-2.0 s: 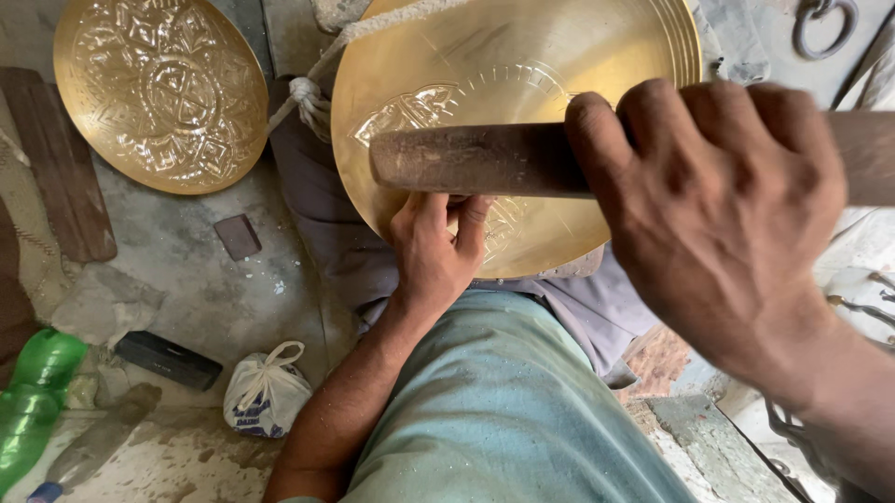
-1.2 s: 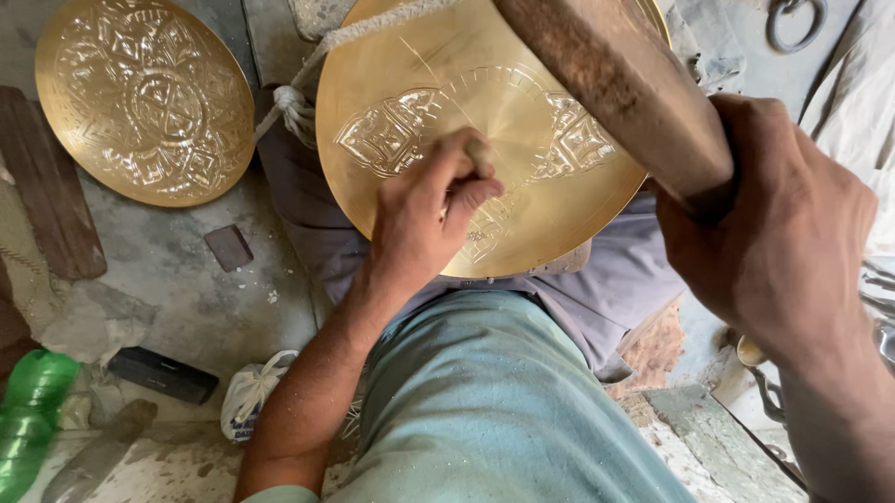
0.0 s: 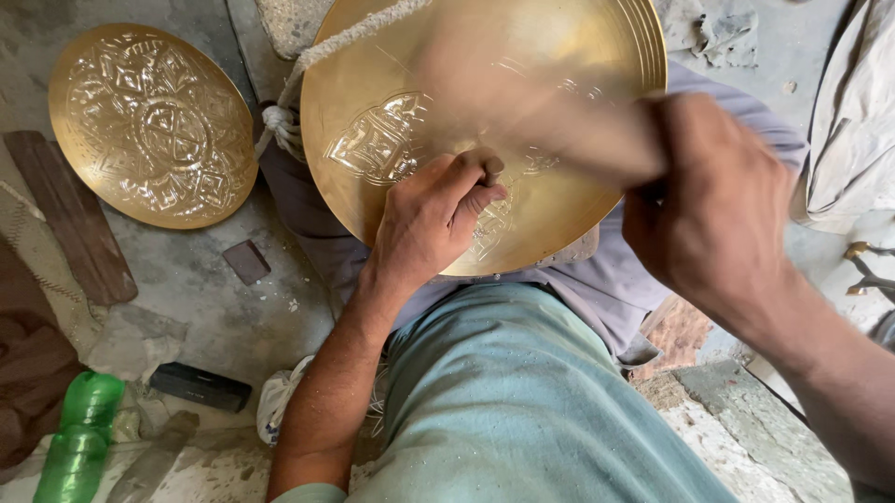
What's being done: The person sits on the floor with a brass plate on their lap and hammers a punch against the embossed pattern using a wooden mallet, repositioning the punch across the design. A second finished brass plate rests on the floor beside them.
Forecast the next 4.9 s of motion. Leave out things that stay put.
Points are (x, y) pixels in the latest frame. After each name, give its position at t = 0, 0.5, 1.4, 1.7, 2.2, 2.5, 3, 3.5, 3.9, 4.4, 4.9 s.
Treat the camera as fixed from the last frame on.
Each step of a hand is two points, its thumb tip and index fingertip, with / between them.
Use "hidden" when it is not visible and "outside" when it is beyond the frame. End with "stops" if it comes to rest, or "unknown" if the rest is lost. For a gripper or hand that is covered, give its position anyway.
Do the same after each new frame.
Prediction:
wooden mallet stick: (594, 133) (616, 163) (618, 154) (622, 140) (786, 150) (758, 176) (783, 188) (782, 185) (774, 175) (757, 109) (740, 92)
metal punch with dark broad tip: (488, 172) (485, 186) (487, 179) (491, 175) (223, 259) hidden hidden hidden hidden hidden hidden
pointed metal punch: hidden hidden hidden hidden hidden hidden (337, 337) (356, 276) (445, 176) (494, 175) (499, 168)
left hand: (501, 189)/(493, 169) (502, 190)/(488, 173) (501, 188)/(485, 175) (503, 191)/(493, 170) (235, 243)/(216, 245) (361, 299)/(333, 273) (339, 305)/(325, 302) (394, 290)/(346, 263) (484, 198)/(458, 168) (511, 195)/(498, 160) (513, 192)/(501, 153)
right hand: (658, 166)/(657, 104) (668, 161)/(652, 132) (662, 160)/(651, 121) (643, 168)/(656, 121) (717, 196)/(749, 181) (694, 204)/(722, 191) (709, 229)/(739, 216) (707, 222)/(739, 210) (708, 213)/(739, 202) (761, 164)/(790, 120) (737, 142)/(766, 59)

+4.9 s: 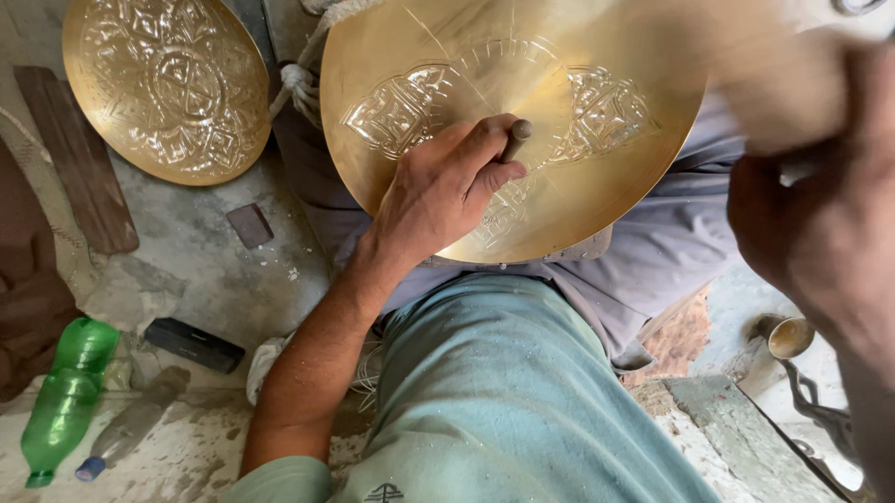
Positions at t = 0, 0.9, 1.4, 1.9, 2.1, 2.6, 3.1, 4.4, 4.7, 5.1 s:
wooden mallet stick: (776, 84) (803, 110) (726, 124) (694, 150) (801, 110) (782, 106) (747, 111) (695, 135) (714, 130) (694, 132)
right hand: (765, 138)/(809, 49) (766, 160)/(806, 91) (764, 168)/(776, 115) (756, 189)/(755, 130) (768, 164)/(811, 95) (760, 160)/(812, 70) (764, 166)/(795, 74) (749, 182)/(732, 98) (728, 155)/(747, 88) (738, 167)/(735, 78)

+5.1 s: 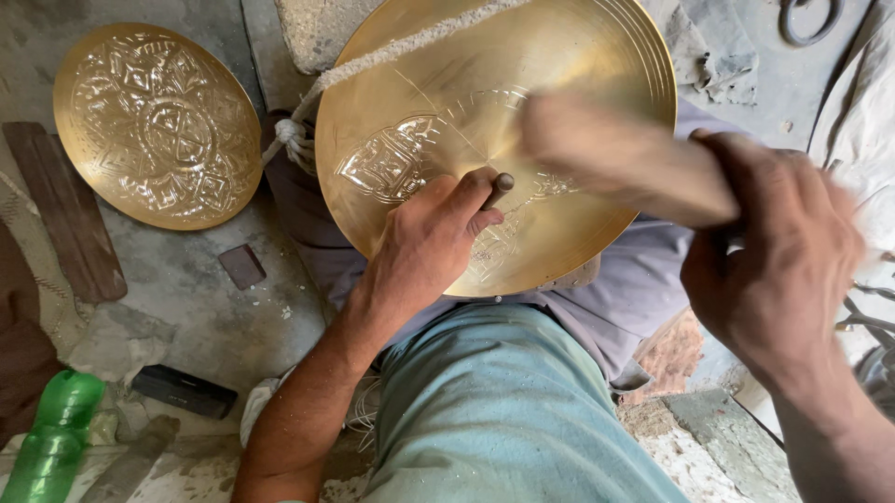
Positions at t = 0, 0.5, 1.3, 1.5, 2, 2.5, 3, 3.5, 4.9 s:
wooden mallet stick: (678, 182) (697, 169) (755, 129) (691, 169) (718, 160) (710, 167) (700, 169) (721, 147) (687, 157)
left hand: (504, 217)/(500, 172) (504, 217)/(498, 177) (499, 214)/(489, 173) (498, 214)/(488, 176) (498, 218)/(488, 176) (496, 217)/(489, 177) (494, 222)/(487, 180) (492, 222)/(487, 179) (487, 223)/(480, 181)
right hand: (721, 212)/(712, 135) (696, 208)/(733, 137) (692, 210)/(729, 157) (688, 205)/(721, 129) (692, 215)/(738, 139) (701, 206)/(733, 141) (696, 213)/(718, 148) (688, 218)/(722, 147) (681, 201)/(718, 126)

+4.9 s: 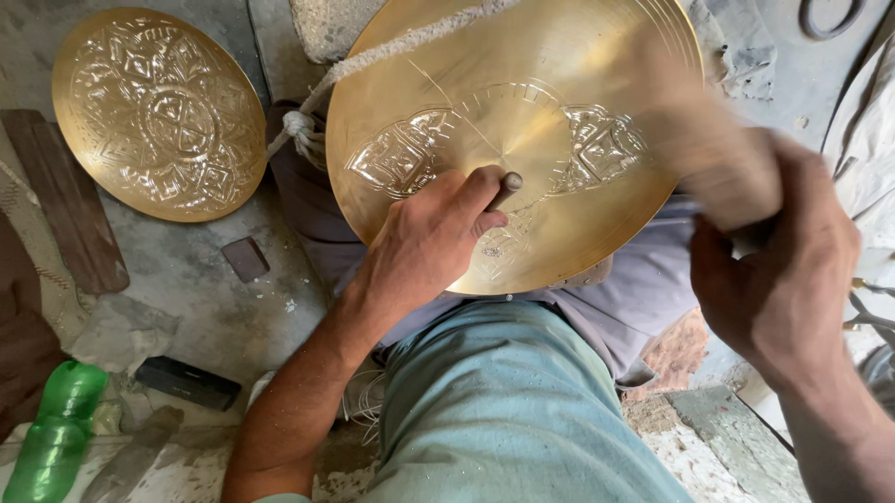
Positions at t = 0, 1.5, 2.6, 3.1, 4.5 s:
wooden mallet stick: (720, 161) (707, 181) (663, 195) (682, 212) (808, 223)
pointed metal punch: (502, 193) (488, 198) (487, 205) (474, 201) (516, 184)
left hand: (507, 224)/(502, 181) (496, 227)/(492, 184) (495, 227)/(486, 188) (491, 224)/(476, 183) (523, 213)/(518, 167)
right hand: (711, 206)/(756, 130) (701, 208)/(722, 154) (705, 227)/(707, 155) (694, 226)/(712, 177) (748, 275)/(788, 257)

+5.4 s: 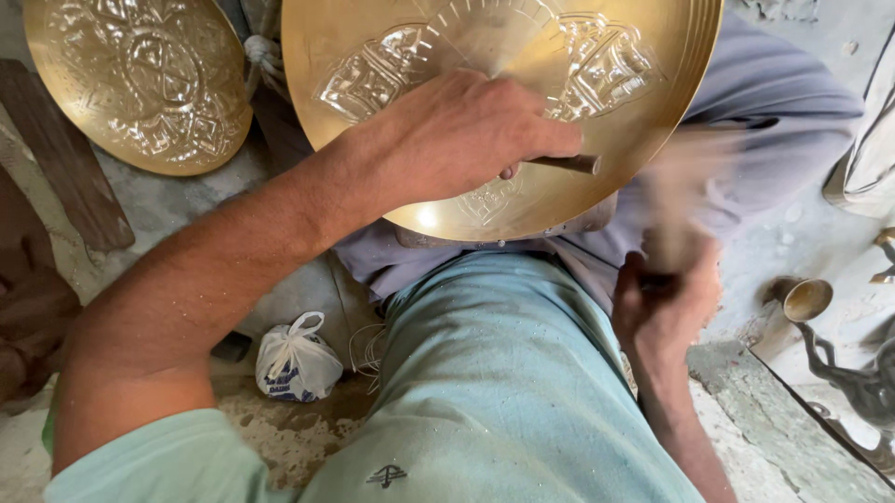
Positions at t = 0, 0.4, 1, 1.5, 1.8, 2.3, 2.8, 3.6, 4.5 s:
wooden mallet stick: (674, 217) (755, 256) (784, 152) (725, 128) (751, 126) (719, 116) (727, 123) (653, 136) (623, 165)
pointed metal punch: (557, 161) (553, 169) (500, 118) (517, 125) (484, 126) (473, 126) (468, 124) (466, 130) (460, 133)
left hand: (525, 151)/(550, 145) (517, 153)/(546, 148) (502, 154)/(506, 101) (503, 156)/(516, 107) (480, 160)/(487, 106) (468, 161)/(476, 104) (462, 157)/(470, 108) (458, 156)/(477, 102) (455, 160)/(476, 107)
right hand: (639, 258)/(673, 229) (644, 269)/(689, 237) (727, 199)/(795, 156) (734, 178)/(750, 133) (738, 173)/(769, 129) (680, 161)/(704, 106) (672, 164)/(700, 122) (672, 165)/(681, 119) (655, 197)/(671, 165)

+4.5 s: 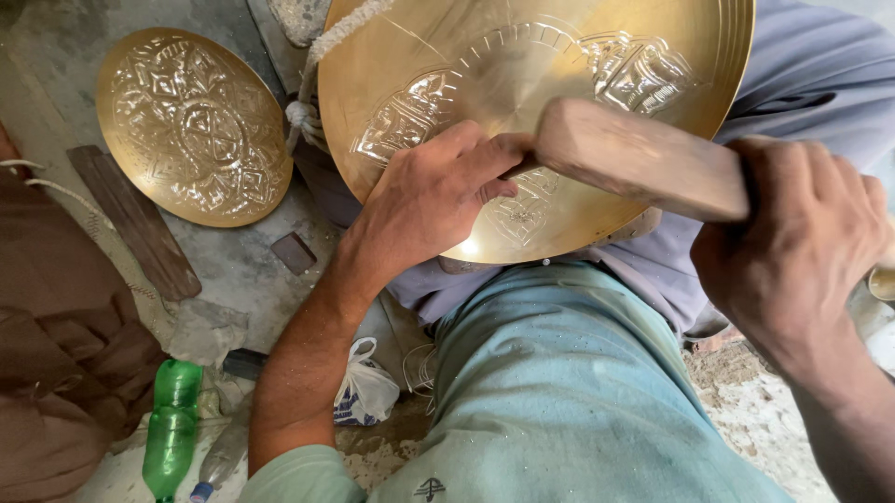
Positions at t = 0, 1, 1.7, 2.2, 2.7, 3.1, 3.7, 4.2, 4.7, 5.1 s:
wooden mallet stick: (692, 175) (812, 135) (817, 116) (799, 118) (776, 111) (741, 151) outside (859, 147) (730, 124) (787, 226)
pointed metal punch: (519, 165) (514, 149) (517, 148) (504, 134) (515, 134) (522, 130) (335, 237) (385, 230) (381, 218) (355, 230)
large partly engraved brass plate: (529, 82) (529, 82) (529, 82) (529, 82) (529, 82) (529, 82) (529, 82) (548, 80) (550, 84) (539, 89)
left hand: (515, 191)/(534, 140) (512, 177)/(518, 132) (512, 175)/(526, 125) (513, 163)/(509, 110) (512, 162)/(521, 115) (519, 161)/(527, 114) (374, 235)/(328, 223) (422, 237)/(393, 221) (421, 227)/(394, 210) (403, 229)/(358, 212)
right hand: (732, 203)/(748, 170) (715, 174)/(745, 106) (733, 172)/(765, 120) (752, 186)/(762, 134) (765, 163)/(762, 100) (766, 172)/(786, 138) outside (772, 127)/(861, 75) (577, 161)/(635, 88) (656, 198)/(751, 162)

